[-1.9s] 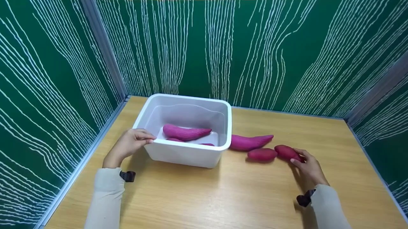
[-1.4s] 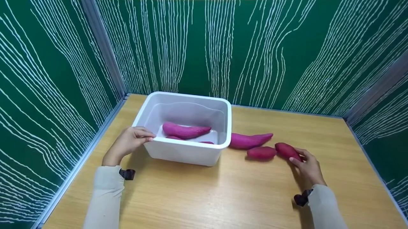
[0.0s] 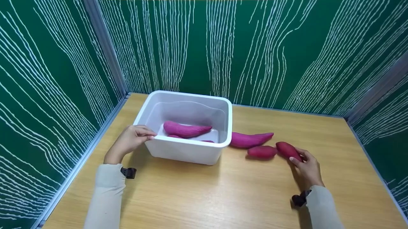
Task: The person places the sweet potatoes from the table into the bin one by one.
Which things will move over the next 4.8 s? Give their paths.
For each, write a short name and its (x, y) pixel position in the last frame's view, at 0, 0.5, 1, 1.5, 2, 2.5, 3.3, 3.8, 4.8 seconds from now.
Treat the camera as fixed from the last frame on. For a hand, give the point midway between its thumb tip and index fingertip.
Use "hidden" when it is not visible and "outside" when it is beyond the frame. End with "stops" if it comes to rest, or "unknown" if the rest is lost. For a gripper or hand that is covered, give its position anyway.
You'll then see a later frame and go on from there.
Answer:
plump dark red sweet potato: (288, 151) (288, 151) (288, 151) (288, 151) (288, 151) (287, 150) (287, 145) (284, 140) (275, 130)
right hand: (301, 151) (301, 151) (301, 151) (300, 151) (300, 151) (301, 150) (300, 144) (298, 139) (289, 130)

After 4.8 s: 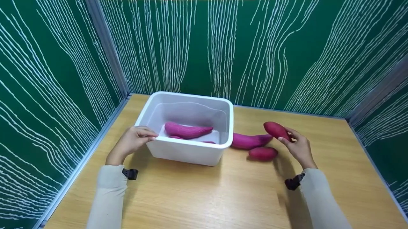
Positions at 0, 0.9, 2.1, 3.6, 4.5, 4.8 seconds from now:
plump dark red sweet potato: (277, 131) (268, 123) (253, 111) (224, 102) (212, 104) (212, 104)
right hand: (290, 131) (281, 123) (265, 111) (237, 101) (225, 103) (225, 103)

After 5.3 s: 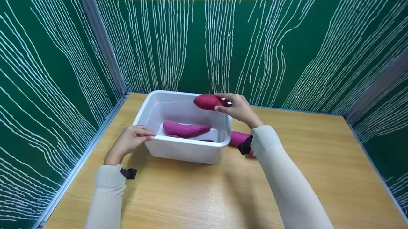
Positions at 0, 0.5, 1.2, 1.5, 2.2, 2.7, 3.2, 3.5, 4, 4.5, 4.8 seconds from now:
plump dark red sweet potato: (209, 102) (209, 134) stops
slim red sweet potato: (252, 154) (252, 154) (252, 154) (252, 154) (252, 154) (252, 154) (252, 154) (252, 154) (252, 154) (252, 154) (262, 154)
right hand: (223, 101) (223, 104) (222, 105) (226, 104) (237, 107) (246, 114) (253, 121) (258, 126) (265, 136) (267, 143) (268, 147)

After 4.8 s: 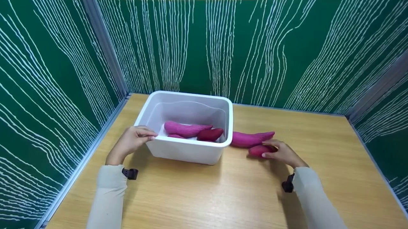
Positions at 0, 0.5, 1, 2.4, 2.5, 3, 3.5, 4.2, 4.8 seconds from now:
right hand: (270, 147) (271, 150) (271, 150) (271, 150) (272, 150) (272, 151) (272, 151) (272, 147) (276, 140)

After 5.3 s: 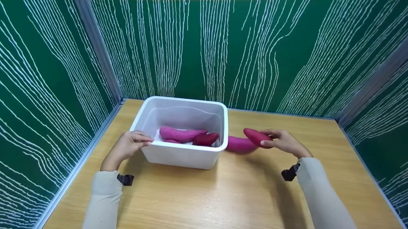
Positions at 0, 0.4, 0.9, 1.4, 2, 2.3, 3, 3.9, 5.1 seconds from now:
slim red sweet potato: (258, 138) (254, 133) (247, 125) (241, 121) (230, 117) (225, 116) (215, 114) (206, 115) (200, 128)
right hand: (268, 136) (265, 131) (258, 124) (251, 119) (240, 116) (236, 114) (227, 112) (217, 112) (218, 113)

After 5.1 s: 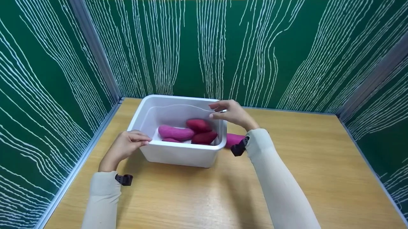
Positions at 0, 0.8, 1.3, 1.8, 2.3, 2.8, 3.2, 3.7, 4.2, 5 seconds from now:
long purple sweet potato: (235, 139) (235, 139) (235, 139) (235, 139) (235, 139) (235, 139) (235, 139) (242, 140) stops
right hand: (216, 111) (220, 111) (229, 113) (235, 120) (242, 128) (246, 133) (248, 136) (248, 140) stops

